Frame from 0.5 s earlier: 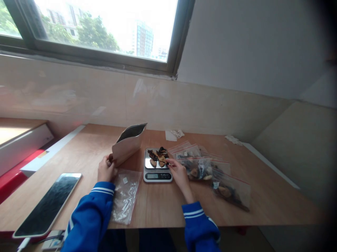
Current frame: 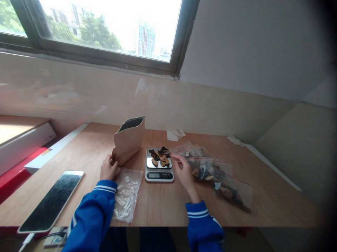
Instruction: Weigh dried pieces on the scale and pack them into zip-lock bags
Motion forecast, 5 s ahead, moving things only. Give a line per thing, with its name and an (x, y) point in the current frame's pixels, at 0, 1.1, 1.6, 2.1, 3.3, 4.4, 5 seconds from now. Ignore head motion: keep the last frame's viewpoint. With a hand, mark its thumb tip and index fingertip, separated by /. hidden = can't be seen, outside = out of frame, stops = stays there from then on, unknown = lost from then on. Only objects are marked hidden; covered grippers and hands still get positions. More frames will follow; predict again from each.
brown paper pouch: (129, 141) (140, 162) (140, 163) (131, 155) (131, 142) (129, 138) (129, 138)

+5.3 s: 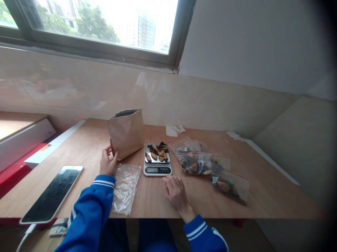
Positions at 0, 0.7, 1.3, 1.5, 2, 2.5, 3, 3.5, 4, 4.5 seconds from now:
clear zip-lock bag: (126, 188) (126, 188) (126, 188) (126, 188) (123, 191) (124, 189) (131, 182) (132, 160) stops
left hand: (119, 151)/(113, 147) (117, 154)/(110, 149) (102, 159)/(100, 152) (108, 165)/(114, 161) (134, 198)/(136, 185) (133, 188)/(134, 184) (133, 183)/(131, 175) (126, 155)/(124, 152) (127, 157)/(125, 154) (127, 157)/(124, 155)
right hand: (168, 183)/(161, 178) (154, 181)/(152, 182) (154, 188)/(150, 189) (154, 186)/(151, 187) (152, 177)/(151, 180) (154, 187)/(151, 190) (145, 178)/(148, 171) (159, 157)/(164, 147) (163, 156)/(162, 151) (167, 152)/(164, 148)

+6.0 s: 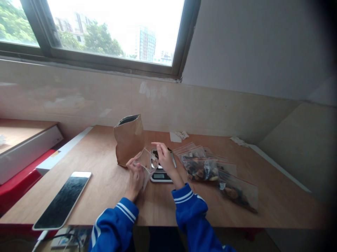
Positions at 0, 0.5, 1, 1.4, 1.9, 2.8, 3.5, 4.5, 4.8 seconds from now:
handful of dried brown pieces: (155, 158) (156, 156) (156, 156) (158, 146) (138, 158) hidden hidden hidden hidden
left hand: (138, 164)/(135, 159) (134, 163)/(132, 160) (134, 162)/(132, 161) (135, 163)/(133, 161) (135, 163)/(133, 159) (130, 162)/(130, 160) (130, 162)/(129, 161) (136, 161)/(134, 159) (136, 161)/(136, 160)
right hand: (158, 147)/(151, 146) (153, 158)/(154, 151) (156, 156)/(155, 157) (162, 143)/(159, 147) (134, 154)/(135, 152) (160, 157)/(157, 153) (130, 119)/(128, 120) (159, 149)/(156, 147) (162, 139)/(162, 138)

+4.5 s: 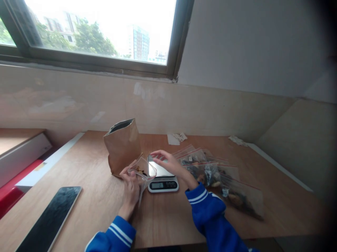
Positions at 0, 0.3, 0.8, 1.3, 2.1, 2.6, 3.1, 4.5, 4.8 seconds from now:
clear zip-lock bag: (141, 175) (141, 175) (139, 176) (138, 177) (160, 190) (162, 194) (164, 195) (161, 198) (161, 199)
handful of dried brown pieces: hidden hidden hidden hidden (154, 195) (156, 199) (157, 199) (154, 202) (155, 204)
handful of dried brown pieces: hidden hidden hidden hidden (164, 195) (166, 198) (166, 199) (164, 201) (163, 203)
left hand: (131, 172)/(130, 168) (132, 172)/(131, 169) (132, 172)/(131, 169) (127, 173)/(126, 170) (142, 182)/(144, 179) (143, 186)/(146, 185) (147, 187)/(146, 184) (145, 193)/(144, 189) (145, 194)/(144, 191)
right hand: (156, 157)/(153, 154) (159, 144)/(159, 143) (153, 146)/(152, 143) (162, 171)/(158, 167) (180, 180)/(170, 178) (184, 182)/(177, 179) (185, 183)/(178, 179) (181, 188)/(178, 185) (179, 190)/(178, 188)

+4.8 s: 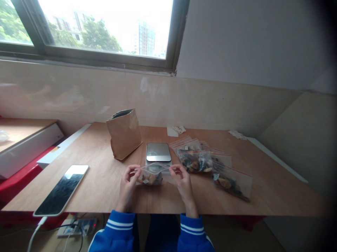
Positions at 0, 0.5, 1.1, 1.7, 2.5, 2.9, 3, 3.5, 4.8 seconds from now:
left hand: (140, 170)/(140, 170) (140, 170)/(140, 169) (140, 171)/(140, 170) (143, 173)/(143, 170) (145, 175)/(146, 174) (147, 176)/(148, 176) (147, 176)/(148, 175) (148, 177)/(149, 175) (149, 178)/(149, 177)
right hand: (171, 169)/(170, 169) (170, 170)/(169, 171) (167, 169)/(165, 169) (167, 171)/(165, 170) (164, 173)/(162, 175) (160, 176)/(157, 176) (159, 176)/(158, 176) (161, 175)/(161, 179) (155, 178)/(157, 177)

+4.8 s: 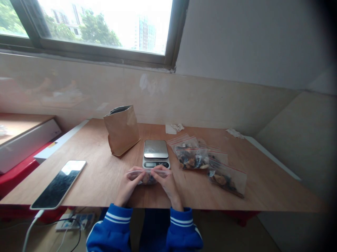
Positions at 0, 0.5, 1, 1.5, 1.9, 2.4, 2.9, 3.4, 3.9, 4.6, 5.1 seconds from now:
clear zip-lock bag: (148, 176) (149, 176) (149, 176) (148, 177) (148, 176) (148, 176) (148, 175) (145, 175) (144, 176) (169, 182) (189, 180)
handful of dried brown pieces: (147, 178) (147, 178) (147, 178) (147, 179) hidden hidden hidden (143, 179) (141, 179) (170, 186) (188, 183)
handful of dried brown pieces: (151, 179) (152, 179) (152, 178) (151, 179) hidden hidden hidden (150, 179) (149, 179) (176, 183) (194, 182)
left hand: (146, 174)/(146, 173) (145, 173)/(145, 173) (145, 173)/(145, 172) (143, 173)/(143, 172) (145, 174)/(146, 172) (149, 174)/(149, 172) (147, 169)/(148, 169) (138, 165)/(142, 173) (123, 165)/(140, 170) (127, 165)/(139, 165) (125, 165)/(133, 166)
right hand: (152, 174)/(153, 173) (152, 172)/(153, 172) (153, 172)/(154, 174) (152, 173)/(151, 169) (150, 172)/(149, 171) (151, 173)/(151, 173) (151, 169)/(151, 171) (153, 166)/(150, 168) (161, 164)/(153, 166) (188, 163)/(179, 166) (207, 166)/(216, 165)

